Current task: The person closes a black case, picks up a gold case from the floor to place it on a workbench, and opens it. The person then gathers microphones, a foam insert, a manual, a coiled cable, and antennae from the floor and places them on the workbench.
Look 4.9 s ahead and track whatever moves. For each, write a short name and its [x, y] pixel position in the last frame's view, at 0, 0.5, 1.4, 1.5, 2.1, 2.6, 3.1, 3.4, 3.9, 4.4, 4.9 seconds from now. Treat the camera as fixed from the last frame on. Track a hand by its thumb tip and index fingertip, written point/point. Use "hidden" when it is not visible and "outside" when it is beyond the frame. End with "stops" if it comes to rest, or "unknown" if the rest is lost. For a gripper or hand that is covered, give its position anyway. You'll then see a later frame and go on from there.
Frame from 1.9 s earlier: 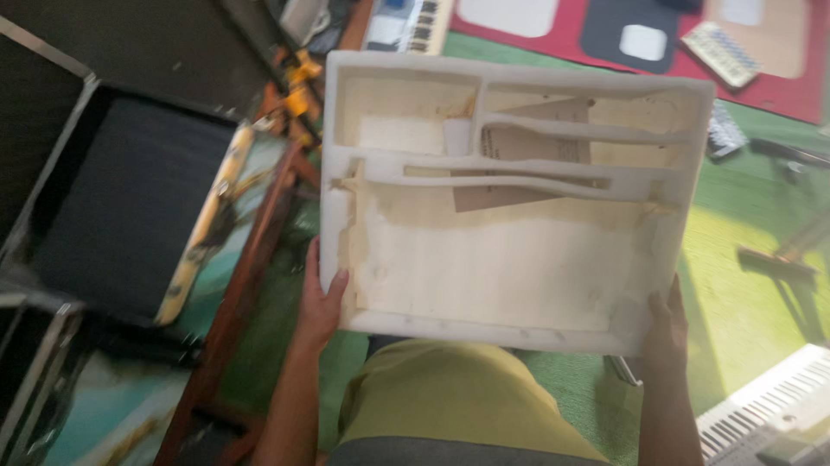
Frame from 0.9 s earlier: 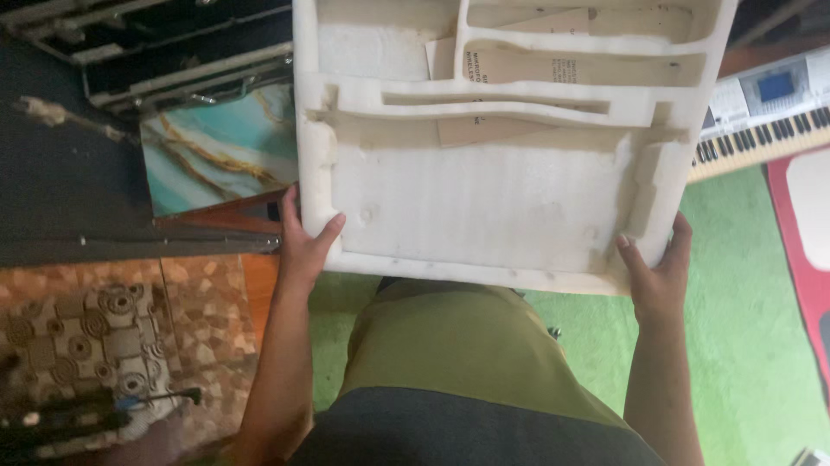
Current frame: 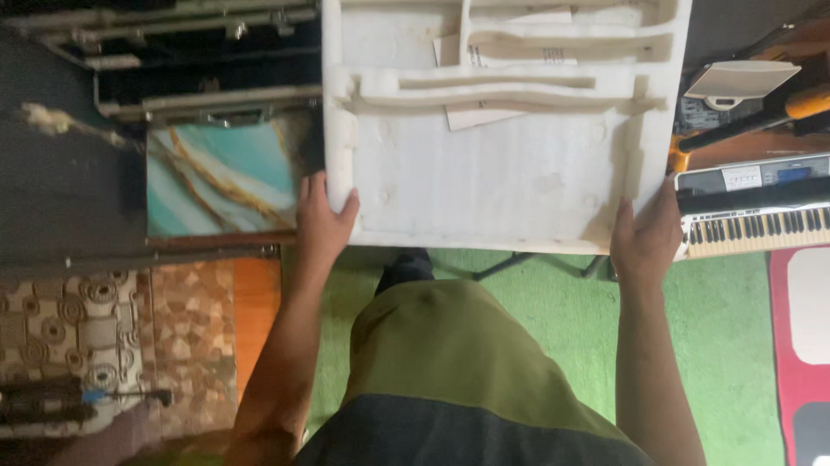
white foam insert: [499, 104] [501, 58] [494, 29] [496, 34] [497, 43] [497, 26] [502, 32] [500, 26] [501, 26] [504, 18] [504, 18]
white paper manual: [508, 69] [509, 38] [491, 23] [492, 26] [500, 10] stops
left hand: [355, 191]/[330, 172] [375, 152]/[354, 135] [385, 140]/[357, 118] [385, 148]/[359, 129] [388, 149]/[357, 117] [408, 123]/[384, 88] [421, 44]/[400, 5] [420, 45]/[402, 13] [419, 50]/[403, 13] [418, 72]/[401, 37] [407, 116]/[386, 90]
right hand: [624, 202]/[668, 178] [621, 158]/[653, 121] [597, 120]/[618, 85] [596, 121]/[615, 87] [590, 128]/[604, 93] [572, 92]/[603, 52] [554, 20]/outside [552, 23]/outside [553, 23]/outside [562, 45]/[585, 13] [573, 97]/[599, 61]

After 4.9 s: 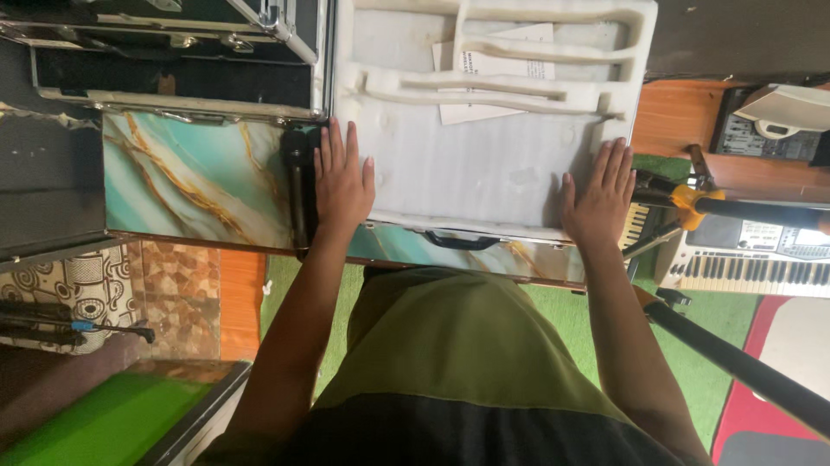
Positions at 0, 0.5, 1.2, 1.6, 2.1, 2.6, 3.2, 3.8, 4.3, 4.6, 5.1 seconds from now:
white paper manual: [494, 74] [494, 74] [494, 74] [494, 74] [494, 74] [494, 74] [494, 74] [500, 54] [495, 56] [493, 87] [478, 130]
left hand: [369, 160]/[349, 123] [365, 161]/[353, 119] [439, 219]/[435, 204] [437, 218]/[432, 197] [435, 187]/[427, 162] [406, 84]/[405, 41] [449, 110]/[456, 88] [461, 107]/[471, 83] [455, 112]/[464, 88] [444, 135]/[456, 113] [429, 168]/[441, 150]
right hand: [568, 177]/[611, 142] [567, 183]/[611, 143] [494, 231]/[504, 208] [495, 233]/[510, 210] [545, 158]/[561, 132] [572, 107]/[606, 60] [531, 127]/[538, 107] [507, 143]/[529, 104] [505, 146]/[528, 104] [509, 148]/[526, 119] [492, 182]/[506, 141]

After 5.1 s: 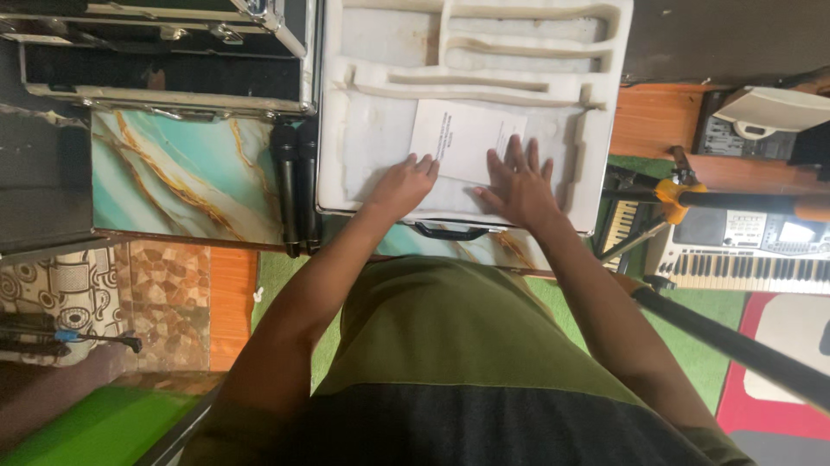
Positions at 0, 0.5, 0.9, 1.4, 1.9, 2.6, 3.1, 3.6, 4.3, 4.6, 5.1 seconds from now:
left hand: [421, 179]/[432, 162] [406, 169]/[406, 150] [358, 116]/[342, 72] [355, 118]/[356, 72] [380, 74]/[368, 34] [398, 32]/outside [400, 33]/outside [433, 72]/[421, 25] [443, 137]/[428, 95] [442, 135]/[424, 91] [415, 152]/[409, 121]
right hand: [481, 191]/[494, 152] [516, 159]/[531, 132] [574, 113]/[621, 78] [576, 116]/[607, 65] [585, 58]/[622, 25] [576, 20]/outside [575, 13]/outside [550, 66]/[574, 30] [498, 129]/[534, 91] [500, 134]/[537, 94] [493, 167]/[522, 120]

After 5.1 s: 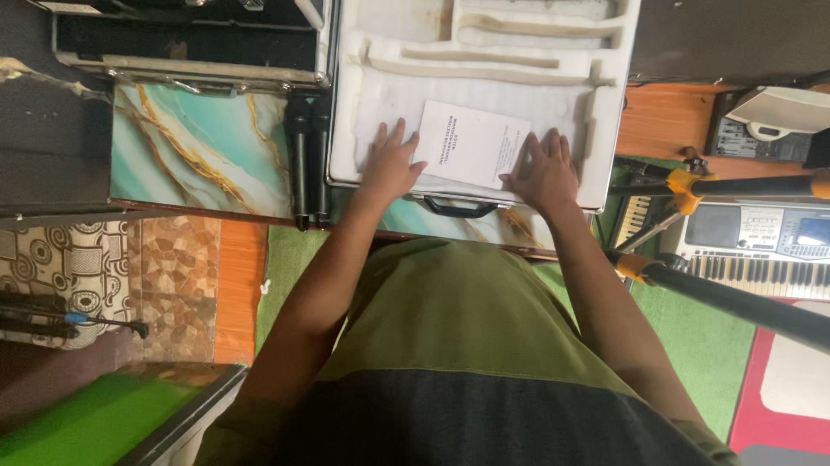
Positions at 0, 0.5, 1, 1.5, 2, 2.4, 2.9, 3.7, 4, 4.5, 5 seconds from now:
white paper manual: [472, 146] [471, 152] [407, 246] [407, 246] [407, 246] [407, 246] [407, 246] [407, 246] [407, 246] hidden hidden
left hand: [422, 164]/[415, 132] [425, 160]/[417, 144] [431, 157]/[416, 127] [348, 228]/[310, 137] [239, 266]/[243, 170] [244, 286]/[289, 203] [353, 385]/[415, 335] outside outside outside outside
right hand: [502, 180]/[532, 133] [505, 173]/[528, 130] [528, 161]/[553, 117] [599, 218]/[659, 142] [518, 306]/[559, 253] [463, 389]/[510, 355] outside outside outside outside outside

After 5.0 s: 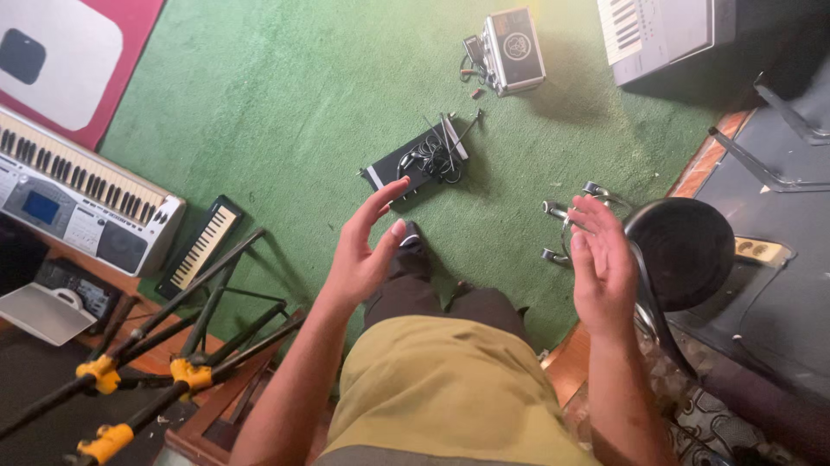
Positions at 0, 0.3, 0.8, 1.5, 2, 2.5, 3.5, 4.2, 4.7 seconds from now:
coiled black cable bundle: [432, 159] [432, 159] [432, 159] [450, 114] [458, 121] [463, 120] [476, 161] [449, 122] [425, 66]
left hand: [403, 228]/[403, 184] [429, 156]/[431, 128] [429, 105]/[429, 101] [448, 89]/[437, 80] [452, 100]/[433, 93] [452, 107]/[444, 106] [470, 176]/[457, 144] [436, 169]/[418, 116] [408, 102]/[388, 54]
right hand: [577, 237]/[585, 203] [580, 190]/[586, 162] [529, 136]/[529, 127] [474, 121]/[485, 115] [473, 111]/[494, 106] [471, 109]/[469, 105] [472, 170]/[479, 148] [435, 149]/[441, 127] [413, 81]/[420, 43]

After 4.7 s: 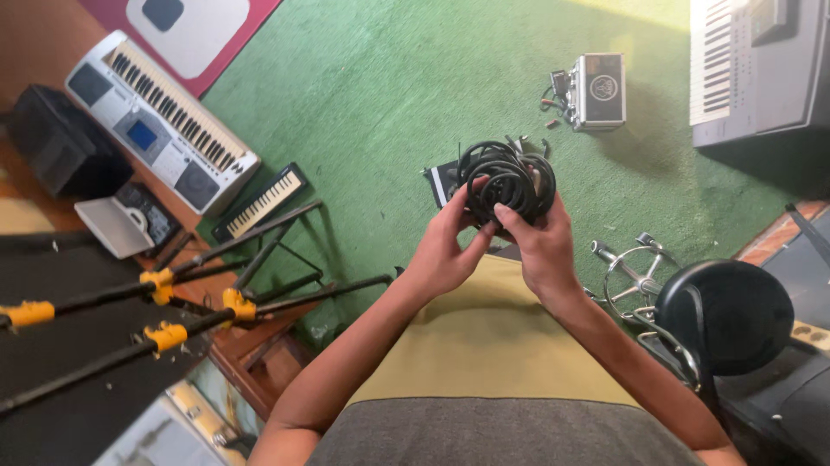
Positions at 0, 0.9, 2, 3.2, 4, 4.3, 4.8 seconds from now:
coiled black cable bundle: [506, 184] [452, 142] outside outside outside outside outside
left hand: [492, 230]/[483, 177] [438, 178]/[407, 156] outside outside outside outside outside
right hand: [503, 210]/[518, 174] [470, 152]/[453, 126] outside outside outside outside outside

